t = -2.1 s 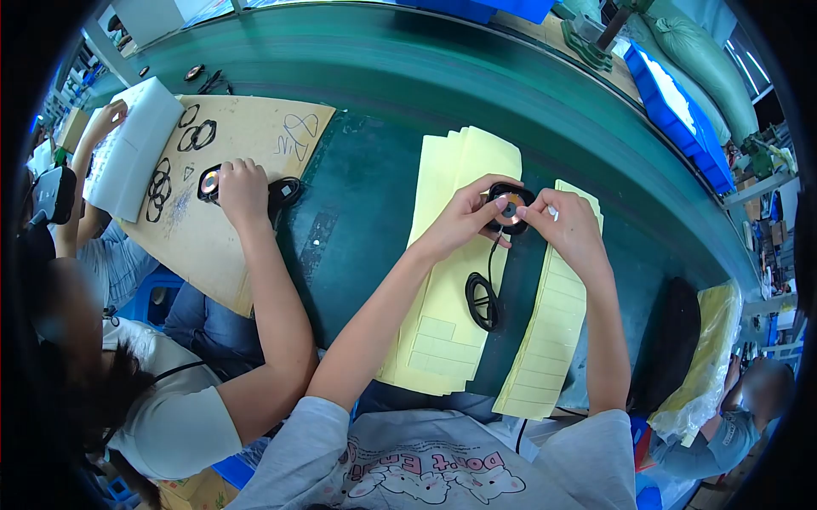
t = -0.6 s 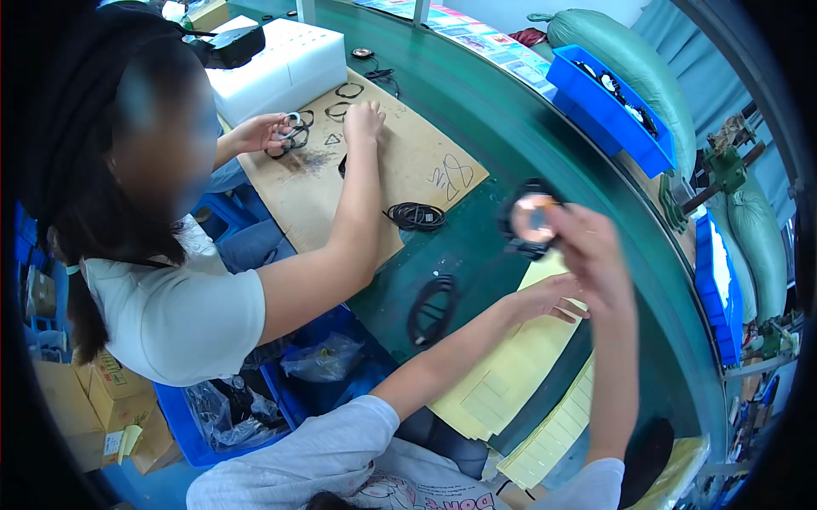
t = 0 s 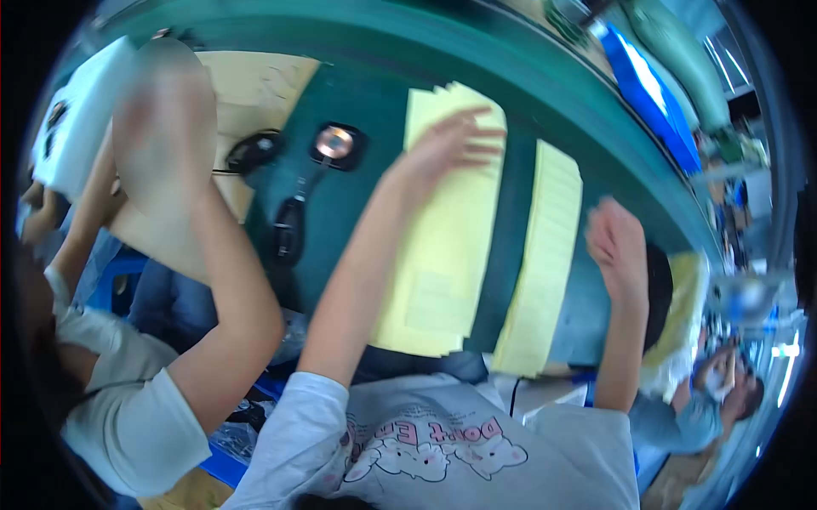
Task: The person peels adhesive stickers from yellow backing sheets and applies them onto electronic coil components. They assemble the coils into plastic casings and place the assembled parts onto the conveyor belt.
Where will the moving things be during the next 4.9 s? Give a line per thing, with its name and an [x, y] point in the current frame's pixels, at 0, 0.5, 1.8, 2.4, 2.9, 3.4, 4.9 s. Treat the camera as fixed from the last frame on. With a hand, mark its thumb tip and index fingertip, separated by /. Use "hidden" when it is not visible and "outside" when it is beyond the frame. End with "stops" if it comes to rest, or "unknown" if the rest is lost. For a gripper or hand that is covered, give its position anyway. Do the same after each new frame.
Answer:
left hand: [474, 119]/[489, 114] [478, 117]/[493, 113] [478, 116]/[489, 107] [469, 114]/[482, 101] [466, 110]/[475, 97] [464, 109]/[474, 96] [474, 111]/[483, 102]
right hand: [607, 198]/[597, 225] [516, 388]/[512, 392] [593, 379]/[594, 379] [530, 197]/[525, 174] stops

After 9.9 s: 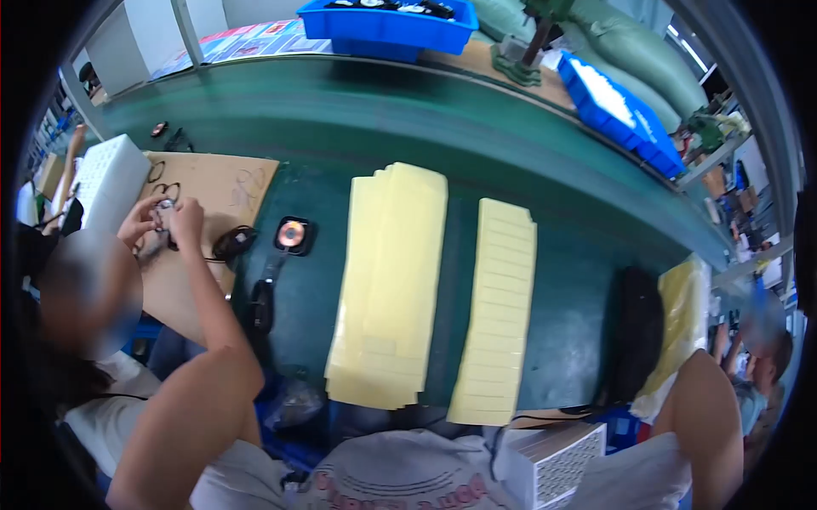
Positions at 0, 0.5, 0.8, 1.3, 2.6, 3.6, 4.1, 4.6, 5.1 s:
right hand: outside [541, 460]/[505, 417] [559, 473]/[521, 431] [594, 474]/[547, 453] [501, 248]/[498, 233] stops

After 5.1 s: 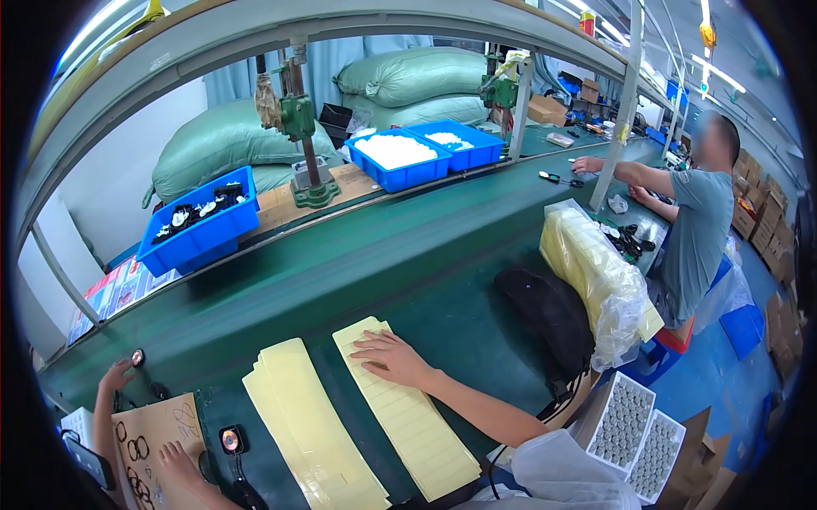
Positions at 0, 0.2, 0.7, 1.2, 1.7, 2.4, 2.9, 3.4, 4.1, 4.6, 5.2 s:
left hand: [254, 493]/[282, 487] [264, 493]/[293, 490] [255, 420]/[271, 407] [267, 378]/[241, 362] [257, 381]/[231, 369] stops

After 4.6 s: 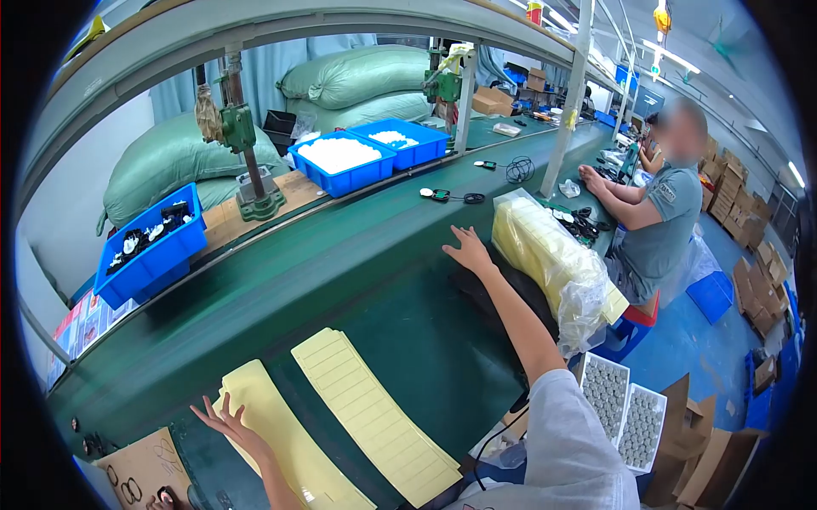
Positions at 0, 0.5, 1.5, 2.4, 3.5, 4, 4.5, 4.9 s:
black casing with green board, coil and bundled cable: [439, 195] [439, 195] [439, 195] [439, 195] [336, 437] [272, 506] outside outside
round white backing paper: [426, 193] [426, 193] [426, 193] [426, 193] [357, 475] outside outside outside
left hand: [217, 412]/[192, 403] [219, 411]/[195, 402] [223, 407]/[197, 400] [227, 404]/[199, 399] [346, 419]/[332, 386] [290, 472]/[258, 430] outside/[255, 481] [263, 462]/[307, 436]
right hand: [443, 249]/[454, 225] [447, 243]/[456, 233] [453, 231]/[457, 219] [421, 228]/[426, 219] [365, 370]/[346, 362] [348, 467]/[336, 454] [325, 478]/[314, 464] [293, 464]/[282, 456]

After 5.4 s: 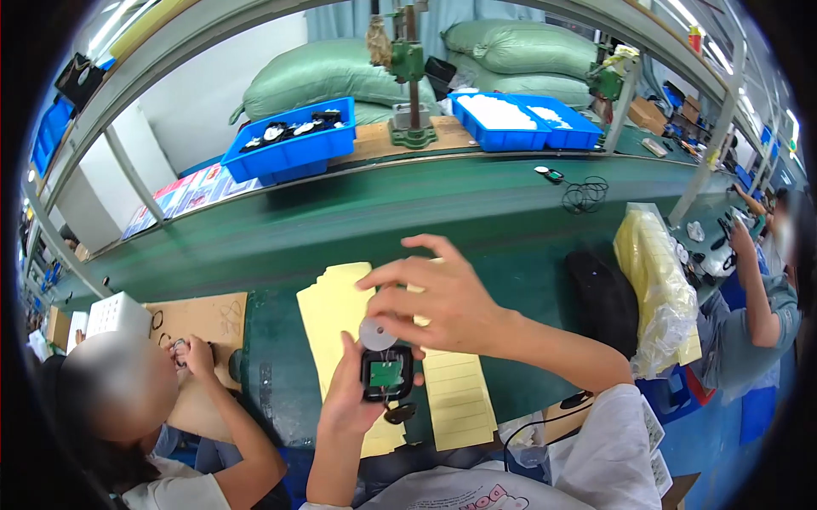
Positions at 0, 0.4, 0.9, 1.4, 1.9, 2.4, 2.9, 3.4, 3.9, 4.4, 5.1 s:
black casing with green board, coil and bundled cable: [386, 372] [380, 341] [389, 372] [335, 365] [327, 399] [321, 409] [299, 356] [278, 430] [337, 444] [347, 441] [342, 458]
black casing with coil and loose cable: [553, 176] [553, 176] [553, 176] [553, 176] [520, 164] [499, 178] [484, 184] [505, 270] [481, 306] stops
round white backing paper: [377, 333] [378, 330] [424, 337] hidden hidden hidden hidden hidden hidden hidden hidden
small yellow sticker: hidden hidden hidden hidden hidden hidden hidden hidden hidden [359, 408] [341, 459]
left hand: [348, 333]/[394, 322] [369, 342]/[369, 298] [356, 327]/[401, 320] [301, 346]/[329, 329] [291, 363]/[321, 344] [282, 377]/[310, 358] [264, 358]/[285, 339] [246, 400]/[272, 376] [309, 421]/[334, 406] [320, 419]/[341, 403] [299, 435]/[321, 408]
right hand: [380, 317]/[387, 310] [375, 332]/[385, 334] [438, 316]/[443, 315] [544, 192]/[554, 200] [676, 85]/[677, 112] [548, 171]/[552, 175] [480, 192]/[493, 195] [531, 264]/[539, 273] [404, 381]/[403, 373] [367, 405]/[369, 400] [349, 453]/[345, 446]

